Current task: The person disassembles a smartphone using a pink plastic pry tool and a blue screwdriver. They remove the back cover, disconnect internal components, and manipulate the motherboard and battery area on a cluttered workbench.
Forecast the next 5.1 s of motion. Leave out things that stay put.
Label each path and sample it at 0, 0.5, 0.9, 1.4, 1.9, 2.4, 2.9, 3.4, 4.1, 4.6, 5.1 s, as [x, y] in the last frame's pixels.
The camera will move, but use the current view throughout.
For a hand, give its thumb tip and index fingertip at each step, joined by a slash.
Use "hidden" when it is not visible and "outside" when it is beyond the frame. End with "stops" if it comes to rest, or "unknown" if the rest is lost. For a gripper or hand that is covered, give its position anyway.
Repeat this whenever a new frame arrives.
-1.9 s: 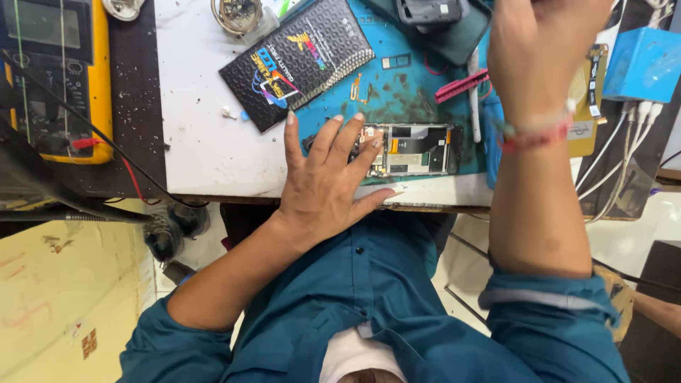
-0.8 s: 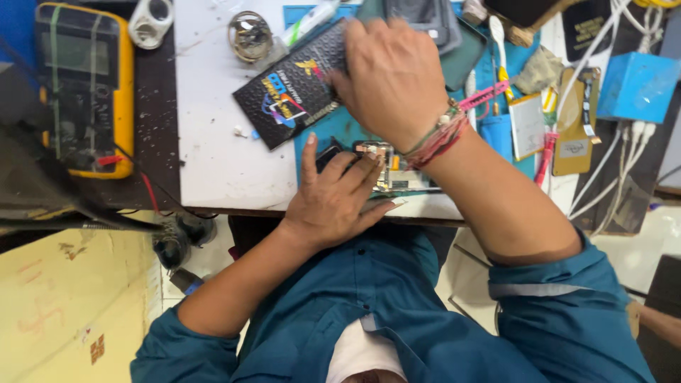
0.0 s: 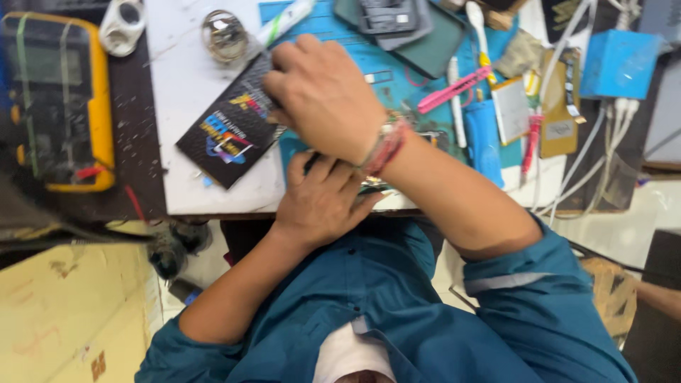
disassembled smartphone frame: [410, 154] [410, 154] [410, 154] [410, 154] [410, 154] [410, 154] [410, 154] [410, 154] [410, 154] [376, 171] [379, 167]
black LCD package: [236, 122] [211, 105] stops
red precision screwdriver: [530, 144] [530, 144] [529, 150] [498, 158] [446, 167] [460, 139] [394, 106] [374, 129] [389, 150] [393, 177] [389, 185]
left hand: [378, 195]/[361, 164] [370, 200]/[360, 169] [374, 204]/[362, 162] [375, 205]/[362, 165] [369, 204]/[357, 166] [368, 200]/[356, 166] [368, 200]/[356, 167] [360, 209]/[352, 191] [341, 196]/[331, 187] [340, 187]/[335, 175] [341, 190]/[340, 177]
right hand: [276, 125]/[276, 94] [337, 139]/[342, 110] [519, 169]/[534, 163] [499, 172]/[519, 153] [447, 177]/[469, 157] [447, 135]/[488, 122] [391, 112]/[424, 95] [365, 135]/[392, 114] [386, 155]/[423, 133] [397, 184]/[431, 165] [387, 194]/[416, 174]

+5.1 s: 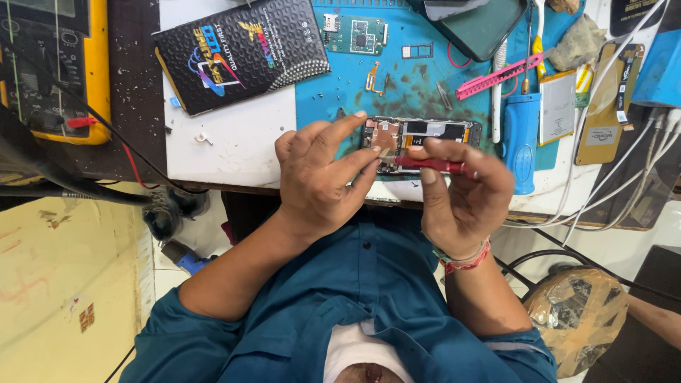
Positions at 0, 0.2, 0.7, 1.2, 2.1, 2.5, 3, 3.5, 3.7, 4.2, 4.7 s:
red precision screwdriver: [431, 164] [421, 168] [431, 131] [426, 131] [410, 130] [406, 130] [411, 124] [409, 123] [409, 123] [538, 90] [616, 123]
left hand: [373, 165]/[375, 151] [380, 166]/[380, 145] [396, 174]/[385, 138] [396, 173]/[386, 141] [396, 173]/[387, 142] [397, 172]/[388, 141] [396, 172]/[387, 143] [399, 171]/[388, 140] [399, 170]/[389, 137] [401, 176]/[387, 136] [415, 185]/[391, 139]
right hand: [425, 173]/[466, 153] [426, 174]/[459, 153] [437, 139]/[466, 111] [431, 136]/[453, 108] [415, 139]/[452, 140] [413, 139]/[453, 139] [407, 130]/[446, 132] [403, 124]/[443, 128] [406, 124]/[443, 128] [550, 107]/[553, 101] [617, 141]/[633, 134]

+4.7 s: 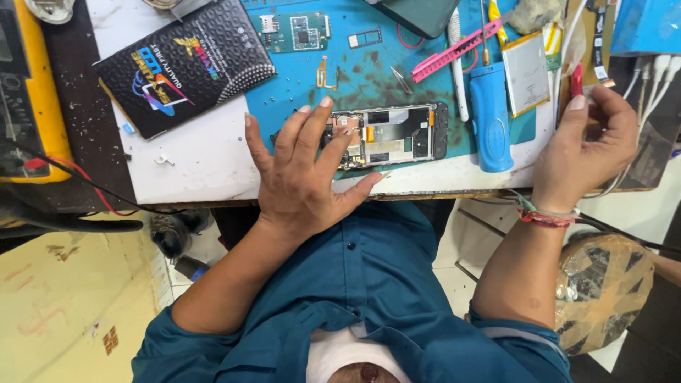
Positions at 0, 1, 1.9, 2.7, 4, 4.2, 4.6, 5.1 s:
disassembled smartphone frame: [388, 135] [387, 141] [390, 140] [396, 147] [387, 138] [384, 138] [375, 143] [372, 172]
red precision screwdriver: [577, 83] [611, 73] stops
left hand: [377, 176]/[345, 133] [378, 177]/[348, 122] [383, 173]/[384, 112] [395, 194]/[430, 93] [359, 170]/[331, 107] [359, 175]/[332, 102] [358, 183]/[343, 126] [365, 190]/[369, 101]
right hand: [583, 102]/[598, 93] [407, 152]/[420, 140] [405, 151]/[419, 138] [410, 152]/[422, 147] [403, 160]/[412, 160] [407, 165]/[417, 164] [406, 177]/[417, 165] [430, 174]/[416, 156]

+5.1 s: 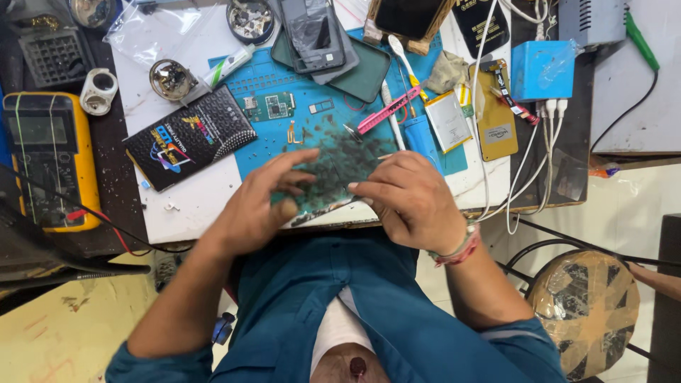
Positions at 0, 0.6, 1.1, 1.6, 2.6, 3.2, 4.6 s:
disassembled smartphone frame: [335, 205] [322, 191] [320, 195] [305, 189] [332, 207] [333, 212] [335, 200]
pink utility knife: [388, 111] [379, 117] [445, 139] [395, 176] hidden hidden hidden
left hand: [315, 216]/[319, 149] [295, 160]/[359, 160] [284, 161]/[346, 156] [263, 158]/[327, 146] [299, 174]/[344, 169] [304, 176]/[338, 169] [310, 164]/[349, 161]
right hand: [372, 200]/[355, 186] [385, 129]/[374, 113] [416, 135]/[431, 129] [398, 180]/[400, 173] [334, 169]/[316, 144] [325, 169]/[313, 151] [339, 156]/[337, 143]

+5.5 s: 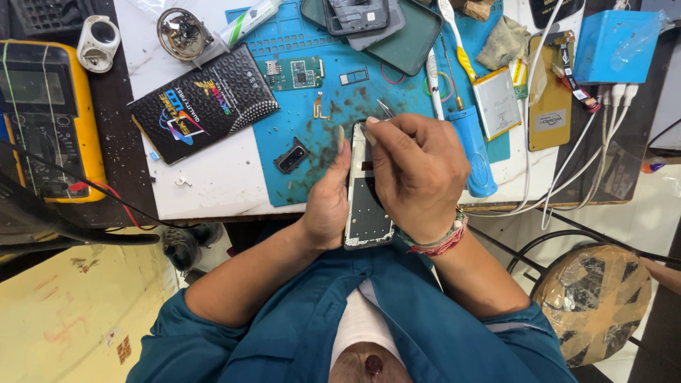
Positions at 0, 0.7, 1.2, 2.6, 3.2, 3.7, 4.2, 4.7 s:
disassembled smartphone frame: [365, 186] [364, 161] [351, 146] [350, 162] [349, 163] [346, 149] [354, 162] [353, 162]
left hand: [343, 143]/[384, 139] [326, 121]/[387, 117] [306, 108]/[371, 99] [360, 196]/[354, 119] [359, 200]/[358, 118] [350, 195]/[356, 117] [354, 197]/[358, 120] [352, 198]/[359, 121]
right hand: [374, 136]/[372, 121] [364, 217]/[340, 200] [396, 207]/[386, 202] [356, 135]/[352, 117] [364, 153]/[353, 137] [354, 172]/[342, 158] [367, 131]/[366, 116] [366, 135]/[357, 123]

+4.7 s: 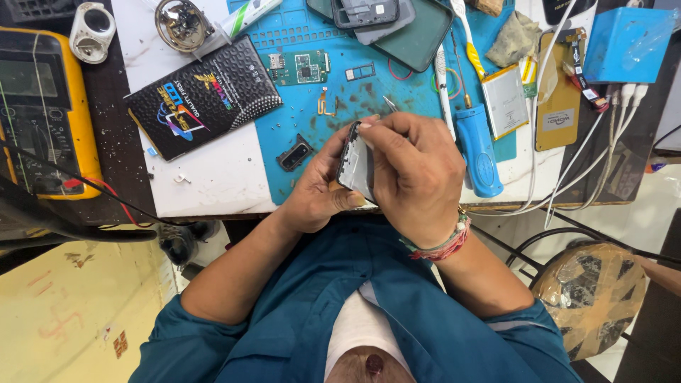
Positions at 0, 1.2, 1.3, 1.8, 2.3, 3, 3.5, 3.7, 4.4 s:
disassembled smartphone frame: [359, 165] [358, 164] [358, 164] [359, 166] [361, 151] [382, 162] [370, 196] [366, 188] [370, 192]
left hand: [358, 201]/[365, 123] [357, 198]/[365, 123] [359, 198]/[364, 123] [361, 202]/[369, 122] [361, 198]/[367, 117] [368, 225]/[327, 127] [334, 131]/[396, 160] [326, 133]/[390, 144] [343, 145]/[386, 143]
right hand: [374, 138]/[366, 126] [371, 130]/[372, 116] [370, 130]/[370, 116] [373, 143]/[367, 128] [360, 182]/[348, 167] [403, 184]/[396, 167] [396, 214]/[380, 202] [400, 215]/[387, 184] [381, 146]/[382, 123]

